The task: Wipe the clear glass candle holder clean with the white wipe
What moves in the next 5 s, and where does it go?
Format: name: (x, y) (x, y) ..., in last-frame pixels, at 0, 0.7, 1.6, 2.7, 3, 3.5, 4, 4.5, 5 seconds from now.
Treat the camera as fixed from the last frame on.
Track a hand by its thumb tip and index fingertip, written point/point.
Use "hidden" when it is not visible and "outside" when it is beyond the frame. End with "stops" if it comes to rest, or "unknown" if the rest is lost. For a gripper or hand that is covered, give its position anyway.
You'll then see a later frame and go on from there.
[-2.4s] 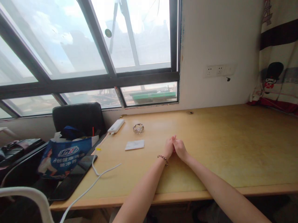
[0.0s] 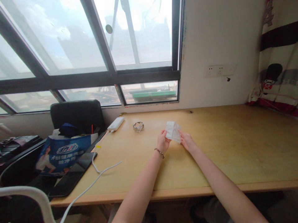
white wipe: (173, 131) (177, 133) (178, 134) (176, 134) (182, 132) (180, 131) (176, 137) (176, 138) (178, 136)
clear glass candle holder: (138, 126) (138, 126) (138, 126) (156, 125) (173, 130) (173, 134) (170, 133) (169, 134) (173, 137)
left hand: (167, 130)/(168, 131) (174, 135)/(174, 132) (171, 133)/(172, 134) (157, 132)/(157, 130) (173, 140)/(174, 135) (171, 136)/(170, 137) (172, 137)/(168, 137) (173, 139)/(168, 137) (173, 140)/(171, 139)

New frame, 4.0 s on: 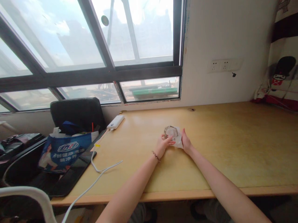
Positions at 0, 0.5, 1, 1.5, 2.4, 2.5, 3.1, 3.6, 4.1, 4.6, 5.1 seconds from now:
white wipe: (176, 138) (177, 138) (180, 136) (175, 141) (178, 141) (177, 141) (178, 141) (176, 143) (176, 144) (178, 140) (175, 142)
clear glass candle holder: (171, 133) (170, 133) (173, 137) (172, 137) (173, 137) (173, 137) (175, 137) (174, 134) (172, 138) (177, 133) (175, 135)
left hand: (172, 137)/(169, 136) (174, 139)/(168, 136) (174, 140)/(172, 139) (174, 140)/(172, 137) (172, 137)/(175, 138) (173, 138)/(175, 138) (171, 137)/(173, 136) (174, 138)/(177, 135) (163, 133)/(173, 139) (173, 138)/(178, 135) (173, 137)/(176, 135)
right hand: (183, 129)/(172, 131) (175, 134)/(175, 130) (179, 134)/(176, 132) (177, 135)/(176, 140) (178, 132)/(175, 134) (176, 136)/(175, 136) (177, 134)/(177, 135) (177, 133)/(177, 140) (176, 135)/(177, 138) (179, 133)/(177, 138) (176, 135)/(175, 139)

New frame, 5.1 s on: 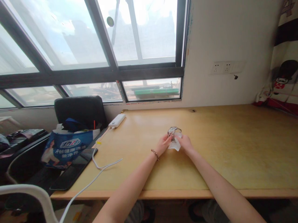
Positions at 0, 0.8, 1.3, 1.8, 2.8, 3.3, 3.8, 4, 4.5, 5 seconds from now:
left hand: (173, 137)/(176, 135) (175, 138)/(178, 136) (167, 133)/(175, 139) (176, 140)/(178, 135) (173, 138)/(176, 140) (172, 136)/(176, 140) (168, 133)/(174, 140) (169, 135)/(173, 141) (176, 139)/(177, 134) (173, 137)/(176, 138)
right hand: (176, 135)/(175, 139) (177, 135)/(176, 141) (178, 133)/(179, 136) (176, 135)/(176, 139) (177, 135)/(176, 139) (176, 135)/(176, 142) (178, 134)/(177, 136) (176, 135)/(177, 136) (178, 133)/(176, 140) (178, 133)/(180, 131)

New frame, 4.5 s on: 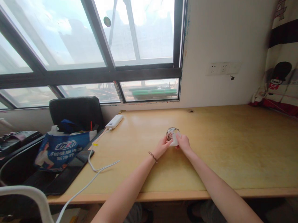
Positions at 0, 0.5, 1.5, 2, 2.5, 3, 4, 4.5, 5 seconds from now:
white wipe: (174, 140) (174, 140) (176, 136) (167, 139) (166, 141) (165, 140) (164, 136) (165, 132) (172, 135)
clear glass candle holder: (173, 134) (173, 136) (171, 137) (169, 137) (170, 137) (171, 139) (166, 135) (169, 132) (173, 134)
left hand: (174, 140)/(175, 134) (171, 138)/(174, 139) (174, 142)/(175, 142) (167, 139)/(167, 144) (165, 138)/(166, 140) (165, 136)/(166, 142) (160, 133)/(162, 132) (159, 132)/(163, 129) (175, 146)/(176, 143)
right hand: (176, 134)/(174, 141) (176, 134)/(178, 132) unknown

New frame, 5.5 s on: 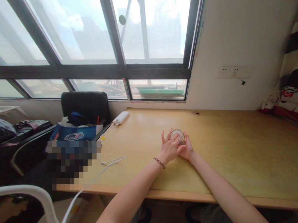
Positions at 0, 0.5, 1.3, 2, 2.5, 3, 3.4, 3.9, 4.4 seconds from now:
white wipe: (177, 138) (179, 138) (178, 137) (171, 127) (172, 127) (174, 129) (173, 134) (175, 131) (179, 131)
clear glass candle holder: (177, 138) (179, 137) (182, 132) (178, 134) (174, 137) (174, 140) (177, 136) (179, 133) (182, 134)
left hand: (185, 145)/(183, 140) (183, 142)/(181, 146) (179, 140)/(181, 143) (171, 133)/(174, 129) (167, 130)/(173, 130) (172, 133)/(174, 131) (171, 134)/(175, 134) (172, 135)/(173, 131) (176, 140)/(180, 135)
right hand: (184, 134)/(176, 134) (186, 134)/(176, 135) (183, 133)/(182, 131) (175, 142)/(184, 127) (174, 145)/(177, 130) (173, 147)/(173, 132) (175, 142)/(179, 129) (176, 139)/(183, 128) (187, 131)/(183, 131)

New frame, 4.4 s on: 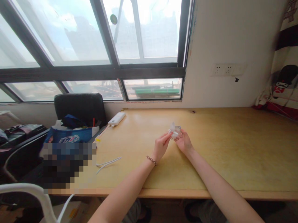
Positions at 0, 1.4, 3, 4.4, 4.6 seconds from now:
white wipe: (173, 130) (172, 132) (176, 136) (172, 143) (171, 143)
clear glass candle holder: (176, 133) (179, 136) (180, 138) (178, 136) (176, 136)
left hand: (171, 139)/(174, 134) (169, 137)/(173, 134) (172, 146)/(180, 141) (172, 141)/(175, 139) unknown
right hand: (181, 130)/(178, 130) (184, 132)/(177, 131) (183, 132)/(177, 132) (178, 133)/(179, 130) (171, 138)/(178, 126)

